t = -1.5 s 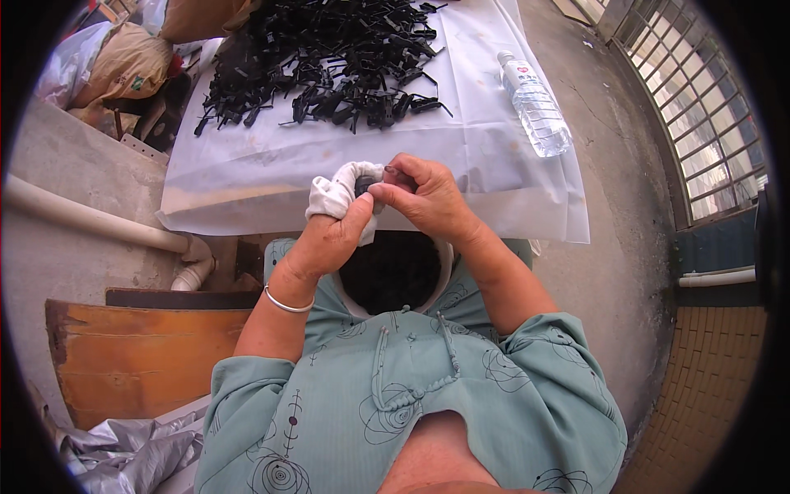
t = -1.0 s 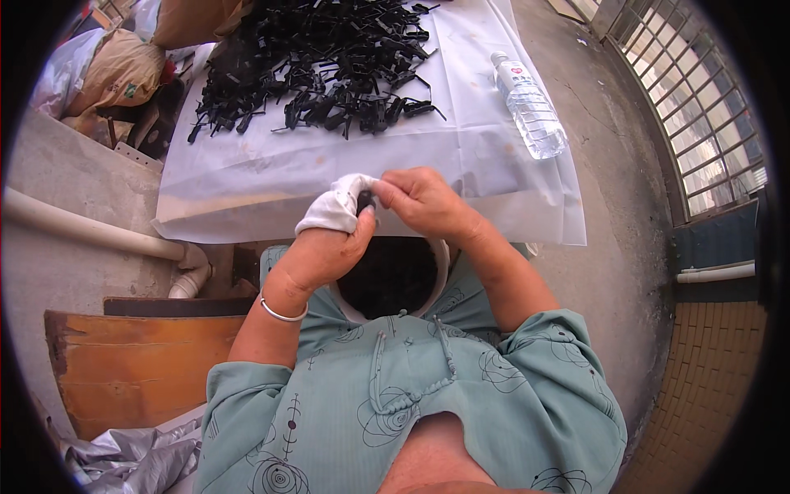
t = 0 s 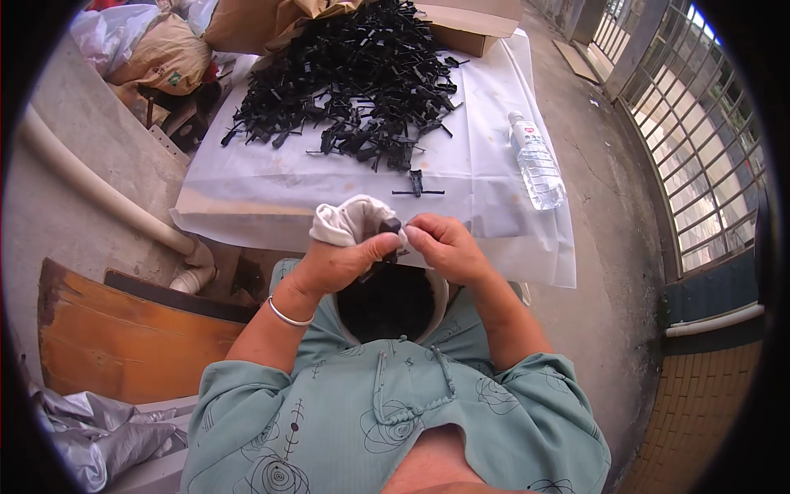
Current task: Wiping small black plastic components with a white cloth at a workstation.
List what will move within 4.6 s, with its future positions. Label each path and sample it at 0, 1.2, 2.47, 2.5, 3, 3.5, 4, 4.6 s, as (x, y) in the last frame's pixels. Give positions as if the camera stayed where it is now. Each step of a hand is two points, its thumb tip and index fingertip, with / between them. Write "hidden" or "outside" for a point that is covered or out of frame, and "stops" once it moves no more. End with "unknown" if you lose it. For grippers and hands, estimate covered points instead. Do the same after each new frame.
white cloth: (346, 220) (354, 237) (350, 237) (350, 240) (349, 226) (355, 231) (339, 224) (361, 212)
black plastic component: (390, 231) (392, 228) (385, 229) (384, 232) (376, 222) (381, 228) hidden hidden
black plastic component: (416, 183) (416, 183) (416, 183) (416, 183) (416, 183) (416, 183) (416, 183) (400, 219)
left hand: (397, 243)/(395, 226) (387, 235)/(388, 208) (384, 242)/(384, 219) (385, 241)/(384, 218) (378, 230)/(382, 208) (382, 237)/(393, 219) (378, 229)/(377, 208) (394, 222)/(402, 204)
right hand: (406, 237)/(403, 239) (394, 225)/(394, 243) (385, 232)/(383, 248) (386, 231)/(383, 248) (394, 238)/(398, 234) (388, 230)/(392, 243) (437, 194)/(441, 195) (400, 209)/(405, 218)

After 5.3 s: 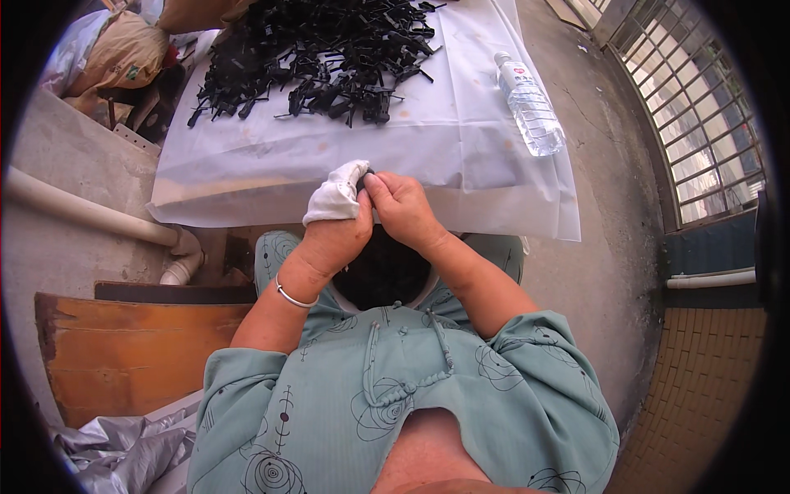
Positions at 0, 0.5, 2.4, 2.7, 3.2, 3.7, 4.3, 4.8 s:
white cloth: (334, 195) (324, 181) (303, 140) (313, 209) (296, 261) (285, 262) (245, 232) (283, 229)
black plastic component: (364, 182) (349, 170) hidden hidden hidden hidden hidden hidden
black plastic component: hidden hidden (396, 139) (357, 210) (344, 247) (332, 246) (284, 214) (313, 214)
bunch of black plastic components: hidden hidden (368, 140) (337, 137) stops
left hand: (365, 192)/(363, 167) (354, 175)/(357, 153) (338, 129)/(351, 128) (343, 201)/(354, 182) (348, 261)/(342, 233) (340, 260)/(328, 225) (296, 228)/(286, 204) (316, 226)/(327, 192)
right hand: (368, 178)/(367, 194) (378, 189)/(381, 182) (409, 149)/(407, 126) (374, 206)/(350, 186) (349, 238)/(363, 229) (343, 248)/(357, 253) (325, 227)/(327, 223) (329, 230)/(338, 223)

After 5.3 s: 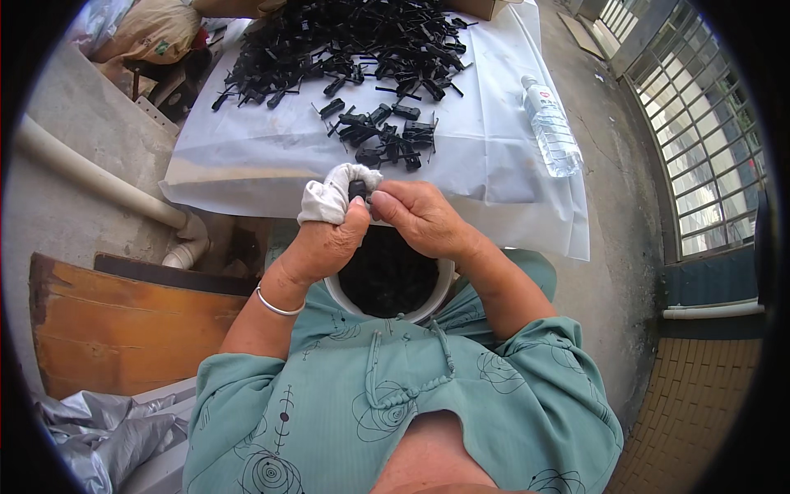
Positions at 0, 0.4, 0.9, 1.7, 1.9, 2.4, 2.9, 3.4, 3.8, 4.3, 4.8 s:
white cloth: (330, 196) (343, 215) (341, 170) (344, 199) (340, 197) (338, 208) (341, 214) (316, 199) (338, 207) (337, 209) (329, 215)
black plastic component: (406, 112) (406, 112) (440, 123) (386, 190) (378, 185) (370, 197) (370, 199) (346, 188) (363, 201) (360, 200) (354, 206)
left hand: (363, 199)/(372, 182) (375, 218)/(377, 194) (376, 166)/(382, 156) (382, 199)/(384, 179) (380, 198)/(380, 177) (371, 210)/(372, 186) (368, 209)/(372, 185) (354, 195)/(351, 174) (368, 211)/(380, 192) (363, 208)/(369, 190) (362, 217)/(365, 196)
right hand: (373, 197)/(379, 210) (394, 199)/(404, 206) (436, 145)/(450, 137) (386, 184)/(398, 187) (388, 186)/(394, 198) (374, 198)/(373, 215) (369, 195)/(362, 213) (379, 220)/(377, 209) (374, 197)/(382, 200) (367, 201)/(371, 216) (365, 200)/(375, 209)

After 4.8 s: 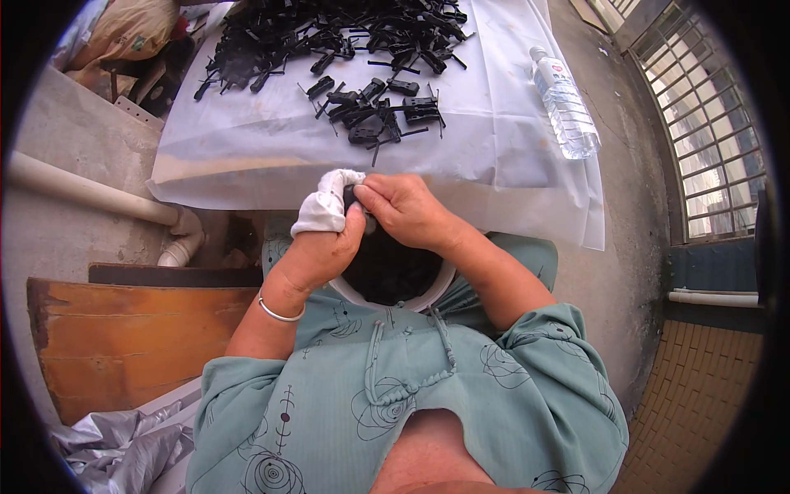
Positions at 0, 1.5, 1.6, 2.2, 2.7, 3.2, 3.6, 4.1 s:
white cloth: (323, 206) (337, 181) (334, 184) (336, 195) (318, 179) (338, 185) (343, 196) (338, 162)
black plastic component: (365, 131) (381, 184) (376, 186) (366, 181) (347, 168) (363, 178) (375, 187) hidden
black plastic component: (390, 122) (390, 122) (390, 122) (390, 122) (390, 122) (390, 122) (390, 122) (380, 146)
left hand: (360, 206)/(362, 182) (373, 189)/(380, 163) (375, 191)/(380, 167) (368, 188)/(371, 163) (358, 181)/(357, 149) (370, 189)/(379, 168) (375, 195)/(379, 171) (378, 155)/(375, 138)
right hand: (362, 187)/(373, 196) (380, 170)/(398, 172) (379, 170)/(391, 175) (369, 175)/(366, 192) (387, 199)/(388, 187) (383, 182)/(390, 189) (388, 173)/(395, 183) (407, 167)/(412, 165)

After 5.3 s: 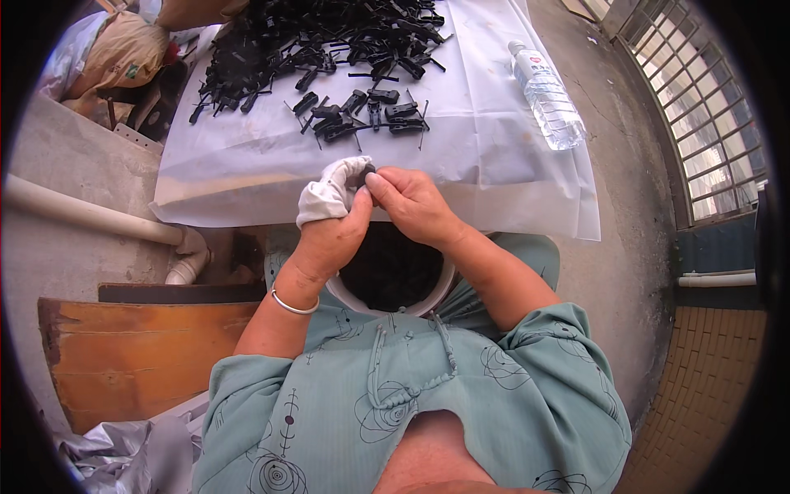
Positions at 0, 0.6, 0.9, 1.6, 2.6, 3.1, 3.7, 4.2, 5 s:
white cloth: (330, 193) (336, 191) (340, 192) (340, 182) (324, 184) (335, 199) (315, 186) (332, 191) (338, 211)
black plastic component: (406, 125) (406, 125) (406, 125) (418, 113) (364, 168) (368, 186) (341, 172) (356, 184) (364, 201)
left hand: (364, 188)/(364, 165) (364, 194)/(374, 170) (365, 191)/(371, 170) (381, 181)/(383, 169) (361, 177)/(361, 160) (374, 195)/(372, 174) (346, 177)/(347, 160) (359, 191)/(368, 171) (370, 211)/(370, 190)
right hand: (368, 179)/(367, 191) (372, 192)/(381, 195) (368, 187)/(374, 198) (434, 131)/(446, 137) (367, 204)/(384, 192) (374, 181)/(375, 196) (382, 200)/(386, 192) (371, 192)/(383, 199) (374, 197)/(381, 208)

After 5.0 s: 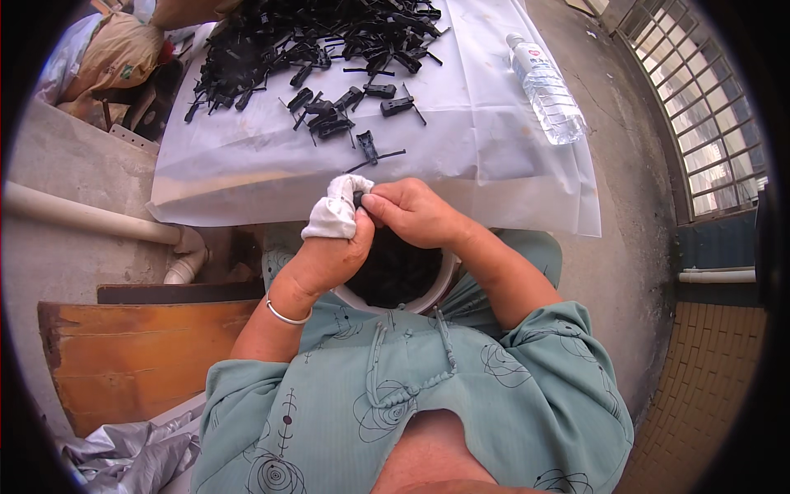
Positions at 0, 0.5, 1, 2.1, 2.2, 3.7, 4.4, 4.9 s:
white cloth: (333, 209) (324, 175) (328, 190) (339, 191) (339, 190) (328, 188) (307, 186) (329, 191)
black plastic component: (368, 146) (355, 161) (370, 173) (364, 181) (363, 180) hidden hidden hidden
black plastic component: (396, 106) (396, 106) (396, 106) (396, 106) (396, 106) (369, 172) (335, 168) (354, 182)
left hand: (367, 209)/(366, 188) (360, 168)/(354, 146) (373, 187)/(373, 164) (366, 191)/(373, 170) (367, 192)/(373, 171) (371, 183)/(369, 160) (347, 177)/(338, 158) (357, 194)/(367, 169)
right hand: (370, 194)/(378, 205) (388, 186)/(396, 185) (377, 175)/(380, 191) (372, 185)/(381, 194) (372, 184)/(381, 195) (382, 164)/(390, 175) (374, 183)/(380, 183) (367, 184)/(374, 186)

